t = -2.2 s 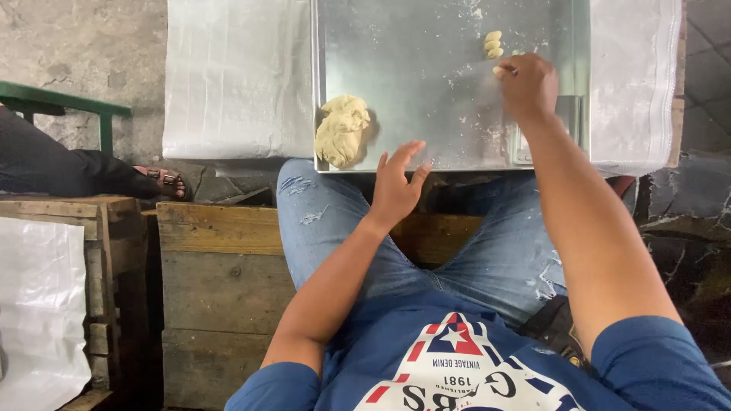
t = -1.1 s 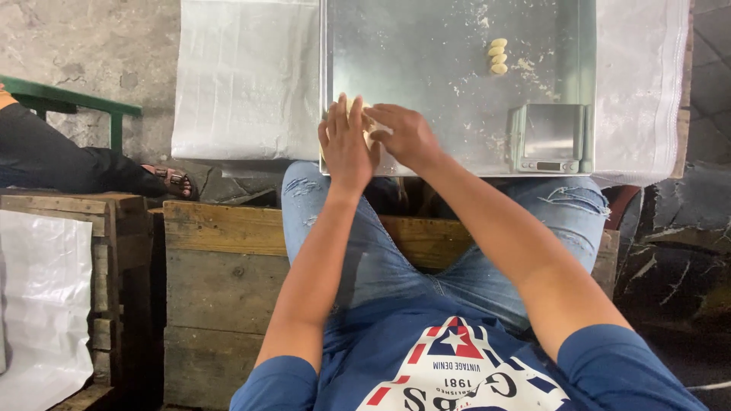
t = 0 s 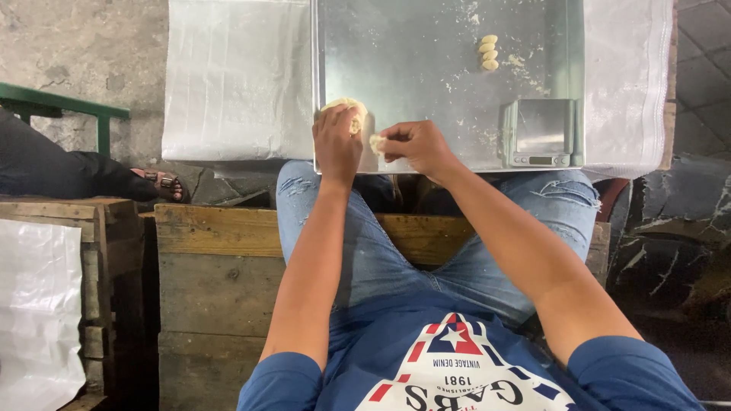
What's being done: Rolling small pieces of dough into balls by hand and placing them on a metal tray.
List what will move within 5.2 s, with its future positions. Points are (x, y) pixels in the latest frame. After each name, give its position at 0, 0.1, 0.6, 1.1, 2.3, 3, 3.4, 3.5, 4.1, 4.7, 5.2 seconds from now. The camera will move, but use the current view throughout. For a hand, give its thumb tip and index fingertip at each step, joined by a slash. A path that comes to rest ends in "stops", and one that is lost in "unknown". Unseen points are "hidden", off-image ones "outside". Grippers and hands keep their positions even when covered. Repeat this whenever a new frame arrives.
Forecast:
small oval dough piece: (377, 143) (387, 138) (403, 146) (406, 147) (556, 108) (541, 119) (539, 116) (531, 114) (404, 153) (408, 158) (399, 151)
left hand: (352, 127)/(356, 113) (351, 126)/(357, 112) (401, 153)/(401, 137) (397, 149)/(398, 148) (353, 123)/(357, 114) (354, 122)/(351, 104) (363, 124)/(341, 98) (370, 128)/(350, 101) (405, 152)/(402, 147) (406, 155)/(406, 153) (397, 147)/(403, 150)
right hand: (383, 146)/(381, 137) (394, 144)/(390, 134) (408, 147)/(404, 138) (401, 151)/(399, 148) (555, 107)/(552, 101) (570, 104)/(579, 94) (536, 126)/(532, 114) (530, 120)/(527, 112) (407, 159)/(408, 148) (412, 155)/(410, 154) (405, 160)/(402, 156)

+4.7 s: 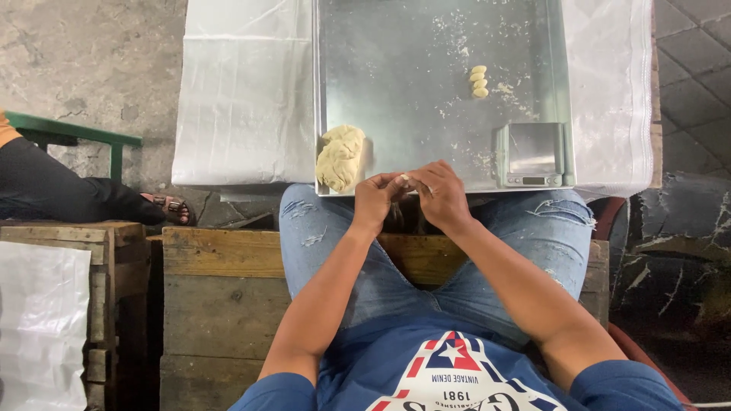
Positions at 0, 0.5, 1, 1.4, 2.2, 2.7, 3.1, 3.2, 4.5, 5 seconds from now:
left hand: (404, 178)/(404, 176) (395, 170)/(401, 173) (407, 169)/(412, 171) (410, 169)/(410, 180) (412, 171)/(412, 173) (403, 165)/(410, 172) (407, 170)/(413, 178) (407, 172)/(414, 181) (398, 165)/(406, 180) (416, 164)/(427, 174)
right hand: (409, 178)/(407, 177) (402, 183)/(399, 179) (410, 176)/(409, 174) (409, 178)/(415, 178) (414, 175)/(412, 171) (412, 175)/(405, 168) (406, 180)/(409, 177) (407, 179)/(411, 176) (398, 194)/(401, 175) (413, 175)/(424, 163)

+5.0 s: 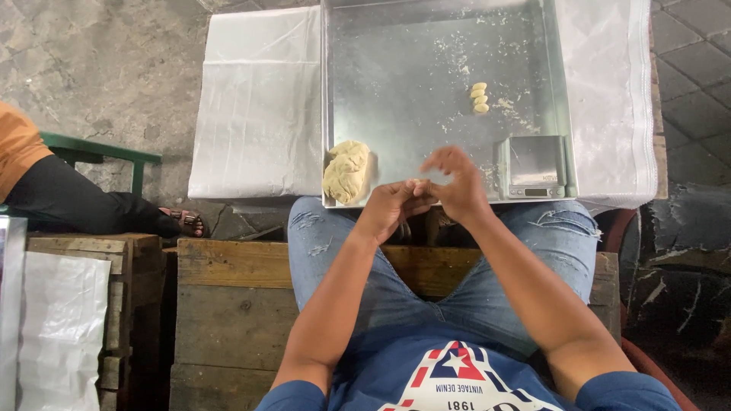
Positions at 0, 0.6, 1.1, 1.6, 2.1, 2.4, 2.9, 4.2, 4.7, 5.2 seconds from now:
small oval dough piece: (416, 187) (415, 183) (410, 187) (409, 174) hidden hidden hidden hidden hidden hidden
left hand: (417, 177)/(428, 186) (412, 164)/(426, 176) (410, 165)/(424, 170) (401, 162)/(417, 165) (338, 160)/(407, 132) (398, 157)/(462, 156) (401, 154)/(464, 150) (415, 151)/(480, 154) (415, 162)/(462, 138) (412, 165)/(483, 159)
right hand: (414, 187)/(424, 175) (409, 184)/(414, 173) (406, 194)/(405, 165) (461, 168)/(460, 119) (379, 263)/(366, 179) (392, 277)/(371, 161) (394, 276)/(384, 162) (415, 226)/(437, 104) (429, 227)/(433, 110) (431, 226)/(442, 111)

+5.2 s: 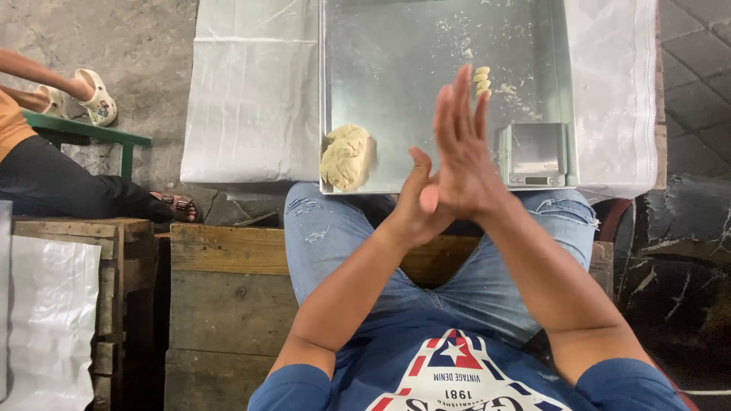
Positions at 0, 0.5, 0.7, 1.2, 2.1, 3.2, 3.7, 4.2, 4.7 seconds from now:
left hand: (412, 148)/(484, 142) (420, 148)/(486, 131) (381, 121)/(451, 105) (375, 129)/(448, 108) (441, 177)/(427, 124) (344, 172)/(428, 87) (389, 183)/(450, 123) (385, 145)/(451, 110) (388, 135)/(459, 113)
right hand: (432, 211)/(445, 90) (440, 212)/(450, 81) (391, 286)/(377, 174) (388, 284)/(378, 170) (399, 276)/(403, 145) (384, 292)/(379, 167) (386, 292)/(380, 167) (387, 294)/(381, 168) (396, 286)/(388, 175)

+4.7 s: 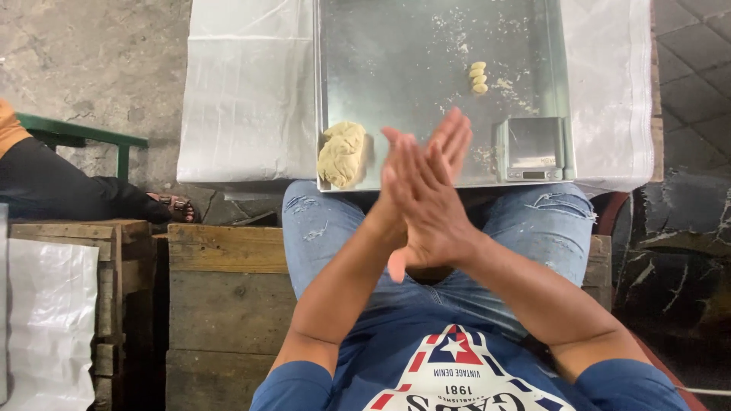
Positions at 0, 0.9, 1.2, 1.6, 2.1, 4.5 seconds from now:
left hand: (387, 133)/(458, 110) (399, 141)/(469, 128) (374, 145)/(445, 101) (369, 135)/(438, 107) (364, 135)/(434, 107) (378, 164)/(440, 116)
right hand: (396, 282)/(387, 171) (398, 272)/(401, 133) (423, 235)/(440, 112) (413, 267)/(415, 149) (417, 256)/(430, 140) (408, 292)/(404, 163)

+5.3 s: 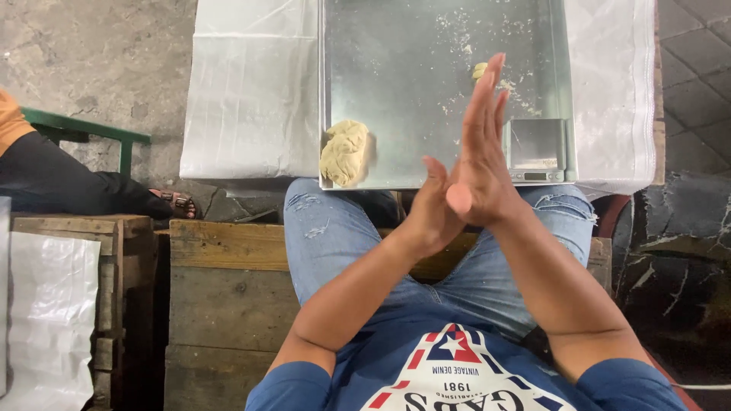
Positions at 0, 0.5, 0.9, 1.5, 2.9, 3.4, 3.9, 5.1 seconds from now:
small oval dough piece: hidden hidden hidden hidden (435, 174) (414, 169) (492, 94) (480, 98)
left hand: (411, 154)/(480, 127) (412, 153)/(476, 125) (392, 143)/(462, 111) (440, 198)/(433, 110) (413, 136)/(456, 121) (386, 128)/(430, 109) (366, 127)/(356, 110) (357, 156)/(347, 137)
right hand: (453, 215)/(478, 88) (450, 216)/(471, 89) (447, 220)/(456, 107) (481, 191)/(470, 77) (490, 160)/(467, 72) (409, 178)/(412, 154) (491, 100)/(494, 90) (356, 153)/(354, 138)

